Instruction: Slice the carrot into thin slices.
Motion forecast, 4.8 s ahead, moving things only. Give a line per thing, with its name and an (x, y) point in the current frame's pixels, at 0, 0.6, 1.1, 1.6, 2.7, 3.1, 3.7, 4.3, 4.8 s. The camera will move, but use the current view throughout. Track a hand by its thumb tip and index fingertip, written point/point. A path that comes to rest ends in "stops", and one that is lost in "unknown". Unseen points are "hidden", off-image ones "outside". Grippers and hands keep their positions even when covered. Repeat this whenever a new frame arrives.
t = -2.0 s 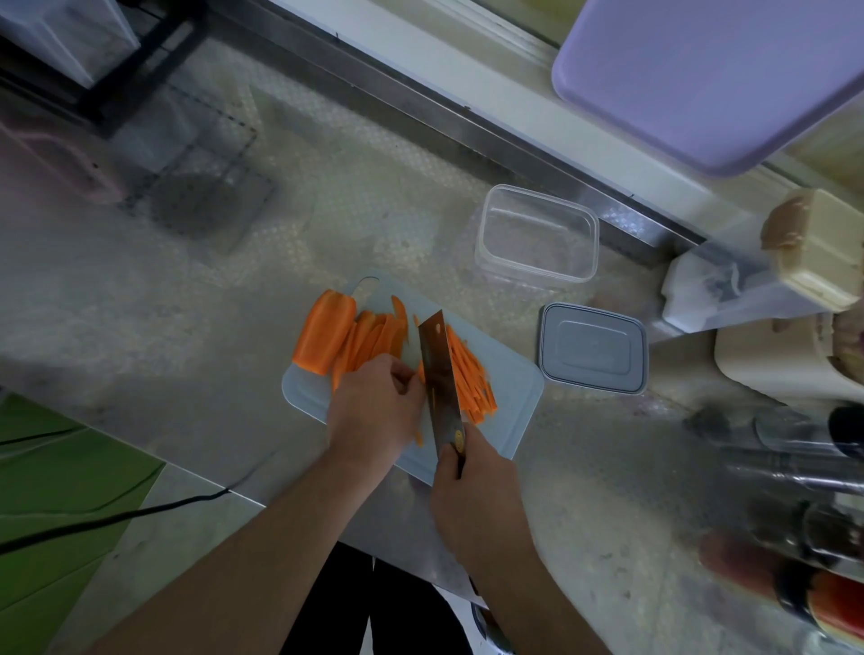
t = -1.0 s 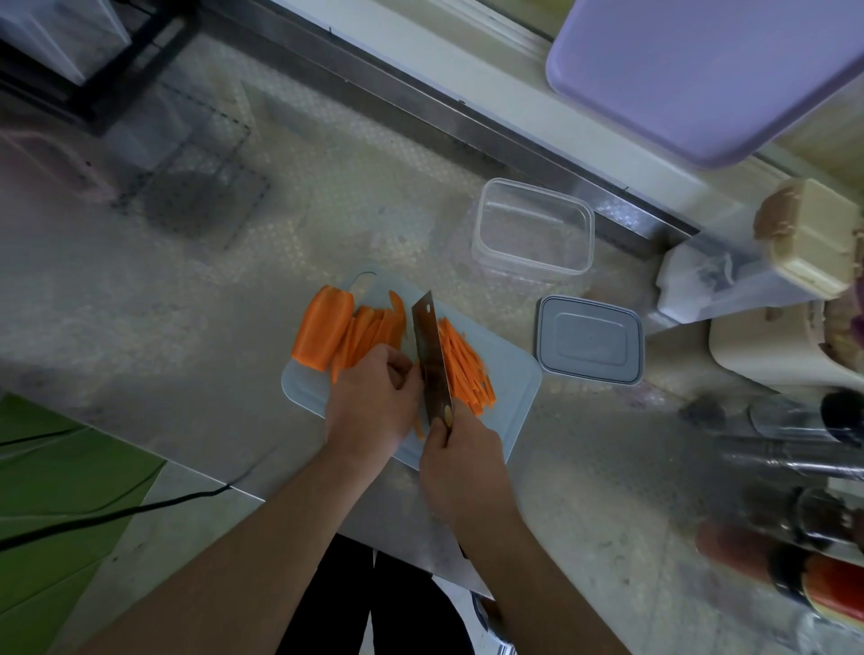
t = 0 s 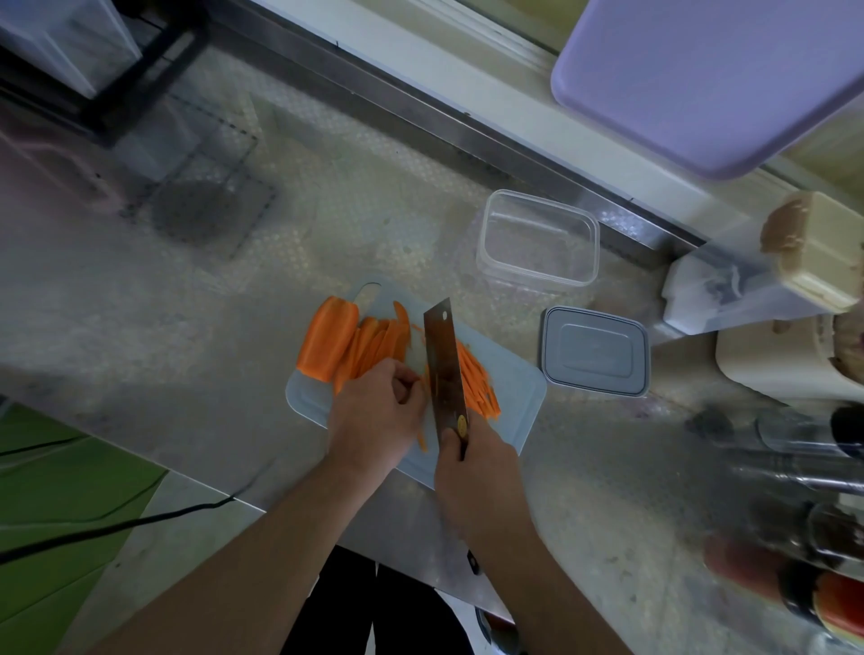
kitchen cleaver knife: (445, 374) (435, 377) (444, 374) (456, 376) (453, 386) (438, 396) (425, 398) (419, 405) (444, 381)
stack of flat carrot slices: (375, 343) (375, 343) (376, 330) (375, 305) (363, 340) stops
left hand: (419, 379)/(418, 387) (419, 379)/(419, 386) (402, 354)/(406, 356) (412, 323)/(407, 300) (401, 412)/(403, 406) (410, 403)/(406, 401) (409, 404)/(405, 408) (404, 406)/(405, 405) (404, 387)/(408, 397)
right hand: (450, 424)/(443, 430) (442, 433)/(430, 432) (447, 431)/(442, 447) (457, 432)/(451, 450) (460, 442)/(457, 453) (447, 452)/(444, 469) (438, 455)/(431, 448) (436, 467)/(421, 473) (452, 440)/(451, 457)

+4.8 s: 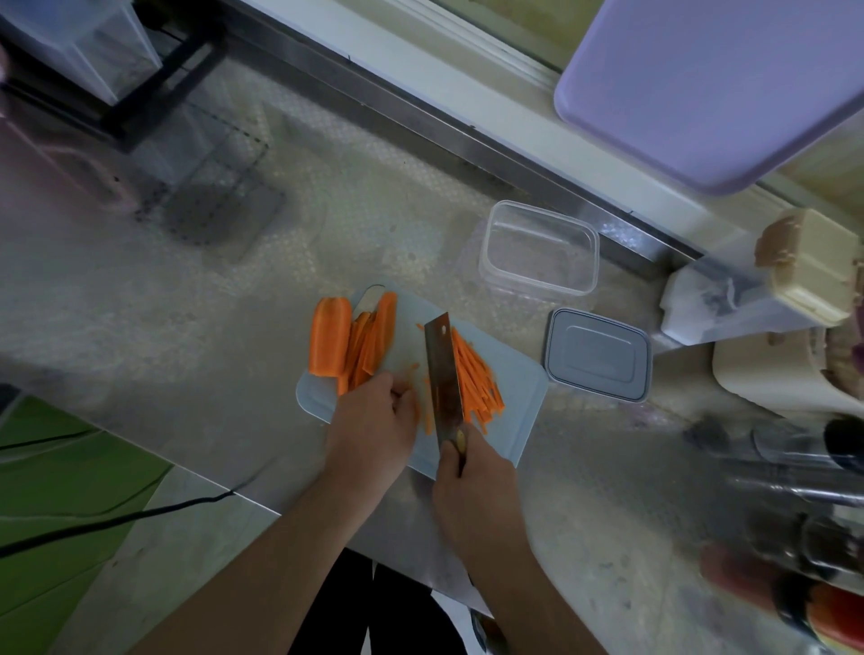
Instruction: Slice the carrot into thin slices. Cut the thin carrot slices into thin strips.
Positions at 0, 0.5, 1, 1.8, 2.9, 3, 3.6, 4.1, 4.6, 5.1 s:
kitchen cleaver knife: (445, 385) (449, 398) (440, 396) (435, 374) (438, 394) (435, 395) (423, 390) (433, 388) (423, 394) (440, 380)
left hand: (406, 390)/(410, 400) (413, 407)/(425, 394) (411, 399)/(406, 404) (410, 419)/(412, 408) (407, 411)/(408, 405) (406, 409)/(409, 405) (410, 410)/(410, 403) (399, 409)/(407, 406) (400, 407)/(405, 404) (405, 402)/(408, 402)
right hand: (452, 442)/(450, 458) (452, 454)/(446, 468) (444, 456)/(443, 479) (437, 427)/(427, 429) (442, 450)/(440, 467) (440, 450)/(436, 466) (431, 448)/(418, 443) (439, 446)/(434, 461) (432, 449)/(427, 465) (445, 438)/(436, 448)

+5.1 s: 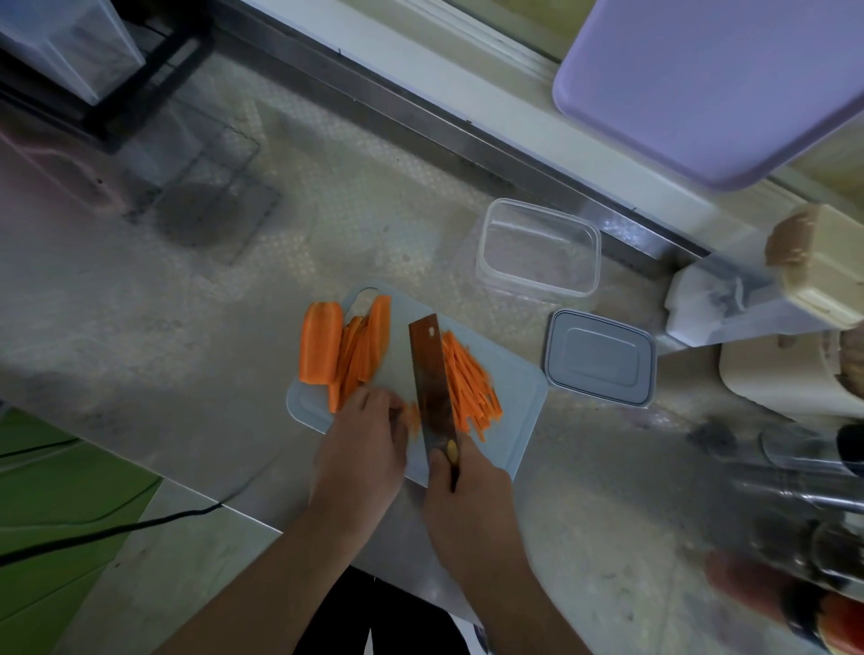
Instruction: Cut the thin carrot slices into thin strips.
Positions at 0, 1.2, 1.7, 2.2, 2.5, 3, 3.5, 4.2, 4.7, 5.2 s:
kitchen cleaver knife: (433, 388) (514, 364) (516, 363) (485, 370) (501, 345) (496, 354) (491, 368) (479, 370) (462, 367) (464, 372)
pile of thin carrot strips: (471, 385) (464, 372) (445, 379) (451, 383) (443, 383) (441, 381) (442, 387) stops
left hand: (398, 409)/(401, 409) (499, 384)/(437, 363) (425, 409)/(434, 368) (456, 398)/(440, 370) (417, 366)/(431, 328) (446, 384)/(428, 358) (446, 407)/(439, 366) (444, 388)/(444, 388) stops
right hand: (439, 449)/(429, 459) (533, 418)/(527, 435) (541, 420)/(540, 437) (515, 423)/(522, 441) (524, 402)/(528, 420) (520, 404)/(526, 419) (520, 422)/(527, 443) (512, 421)/(518, 445) (491, 419)/(489, 435) (494, 424)/(488, 436)

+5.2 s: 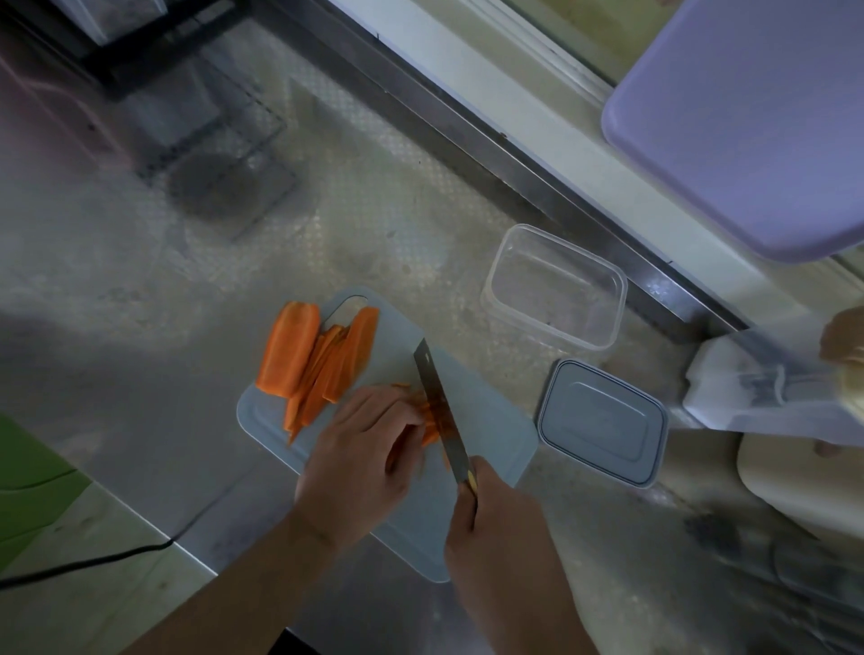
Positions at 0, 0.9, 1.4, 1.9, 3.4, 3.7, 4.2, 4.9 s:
kitchen cleaver knife: (443, 413) (446, 404) (449, 417) (447, 417) (429, 403) (432, 417) (435, 401) (422, 411)
right hand: (465, 482)/(455, 496) (454, 475)/(446, 494) (461, 490)/(452, 498) (463, 487)/(452, 489) (442, 469)/(429, 464) (450, 485)/(439, 494) (442, 473)/(429, 484) (437, 476)/(424, 483)

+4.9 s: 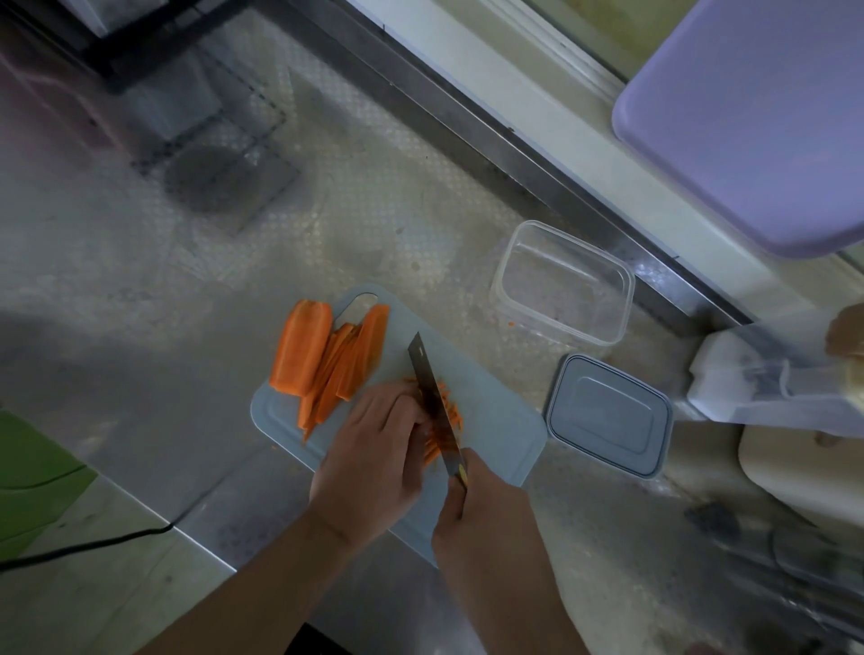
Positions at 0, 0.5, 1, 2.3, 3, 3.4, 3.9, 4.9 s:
kitchen cleaver knife: (436, 408) (445, 408) (432, 401) (443, 410) (428, 403) (445, 403) (458, 410) (440, 419)
pile of thin carrot strips: (439, 427) (430, 429) (443, 420) (429, 428) (443, 417) (410, 444) (413, 445) (418, 425)
left hand: (421, 422)/(422, 426) (415, 425)/(417, 427) (416, 426)/(415, 428) (413, 424)/(411, 428) (414, 427)/(411, 429) (419, 427)/(423, 425) (421, 481)/(421, 430) (408, 443)/(408, 436)
right hand: (452, 472)/(440, 479) (462, 479)/(450, 491) (446, 464)/(432, 447) (457, 483)/(447, 498) (436, 472)/(428, 445) (455, 472)/(442, 490) (466, 481)/(455, 503) (453, 491)/(447, 508)

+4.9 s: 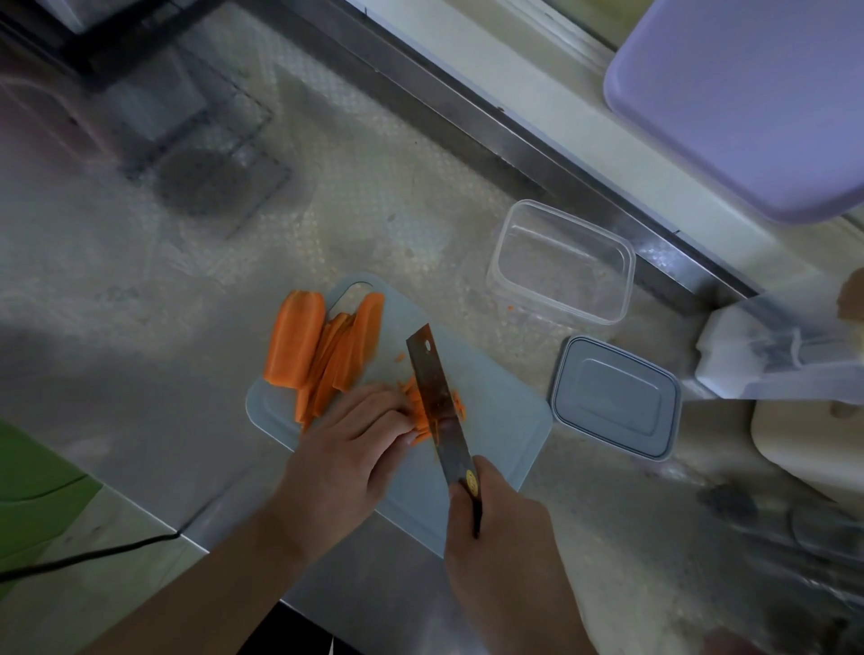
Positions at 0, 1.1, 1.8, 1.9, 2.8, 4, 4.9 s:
kitchen cleaver knife: (440, 405) (425, 397) (429, 406) (426, 403) (425, 405) (425, 404) (461, 401)
pile of thin carrot strips: (419, 413) (434, 404) stops
left hand: (409, 432)/(408, 426) (405, 430)/(405, 432) (403, 430)/(403, 434) (403, 431)/(403, 435) (402, 432)/(404, 434) (408, 430)/(410, 426) (425, 429)/(426, 410)
right hand: (457, 478)/(452, 496) (449, 466)/(436, 473) (451, 471)/(438, 474) (451, 470)/(441, 483) (448, 476)/(435, 490) (446, 471)/(428, 456) (482, 470)/(472, 486)

